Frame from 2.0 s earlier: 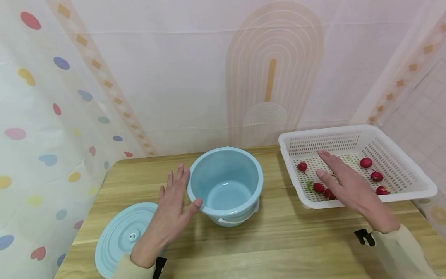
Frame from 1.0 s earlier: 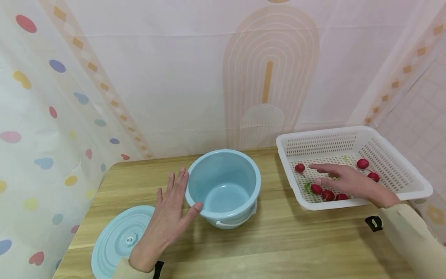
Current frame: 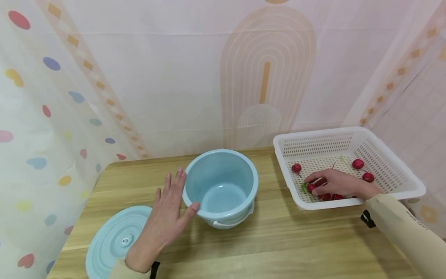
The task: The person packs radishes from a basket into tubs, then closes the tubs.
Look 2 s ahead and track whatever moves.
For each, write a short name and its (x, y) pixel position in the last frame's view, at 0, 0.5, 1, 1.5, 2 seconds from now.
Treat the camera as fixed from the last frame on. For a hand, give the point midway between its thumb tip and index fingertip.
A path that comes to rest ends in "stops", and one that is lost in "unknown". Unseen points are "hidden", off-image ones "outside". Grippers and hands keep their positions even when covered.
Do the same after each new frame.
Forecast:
red radish with green leaves: (312, 188) (313, 188) (313, 184) (317, 176) (318, 170)
right hand: (296, 186) (297, 190) (299, 185) (306, 176) (306, 171)

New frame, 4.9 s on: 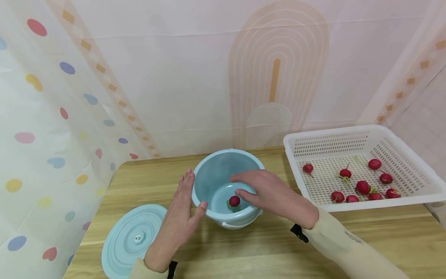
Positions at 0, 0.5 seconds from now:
right hand: (224, 186) (255, 171)

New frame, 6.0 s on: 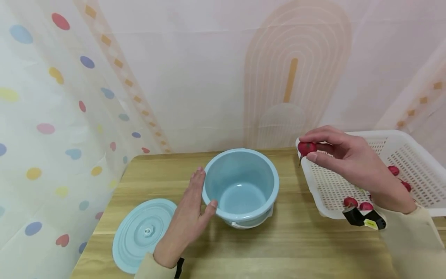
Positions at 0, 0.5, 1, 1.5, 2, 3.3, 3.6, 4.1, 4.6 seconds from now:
red radish with a thin root: (307, 148) (289, 158) (267, 173) (252, 184) (248, 199) hidden hidden hidden hidden
right hand: (295, 150) (277, 161) (254, 176) (239, 188) (235, 187) (291, 189) (314, 188) (336, 184) (342, 184)

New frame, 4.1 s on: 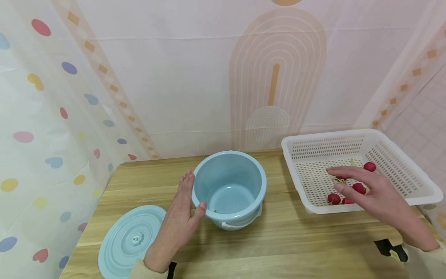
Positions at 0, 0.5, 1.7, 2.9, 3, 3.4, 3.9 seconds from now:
round red radish: (334, 199) (334, 199) (334, 199) (334, 198) (334, 198) (334, 197) (333, 187)
right hand: (319, 181) (325, 180) (318, 187) (318, 199) (318, 199) (318, 198) (320, 186)

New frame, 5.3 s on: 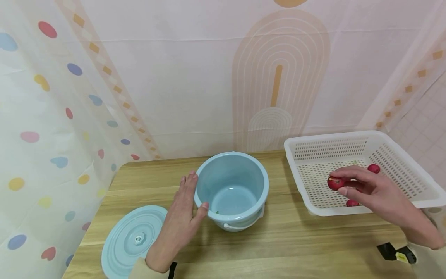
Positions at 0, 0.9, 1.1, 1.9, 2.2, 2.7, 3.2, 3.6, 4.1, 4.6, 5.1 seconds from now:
round red radish: (337, 183) (315, 187) (309, 185) (281, 181) (269, 179) (256, 178) (252, 175) (248, 176) (224, 209) stops
right hand: (324, 184) (304, 188) (299, 187) (271, 183) (259, 180) (244, 179) (240, 178) (236, 179) (234, 177) (246, 176) (277, 176)

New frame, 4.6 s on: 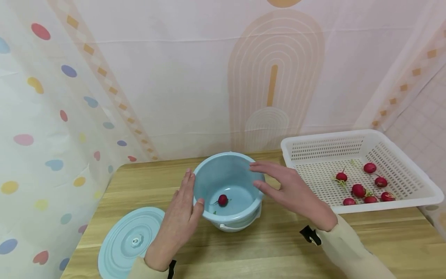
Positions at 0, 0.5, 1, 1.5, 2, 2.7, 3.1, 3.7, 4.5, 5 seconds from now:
large red radish: (358, 191) (358, 191) (358, 191) (358, 191) (358, 191) (358, 191) (358, 191) (358, 191) (356, 189) (360, 179)
right hand: (242, 176) (273, 176) (301, 176) (320, 178) (333, 176) (342, 177) (343, 177) (342, 184) (341, 189) (344, 178)

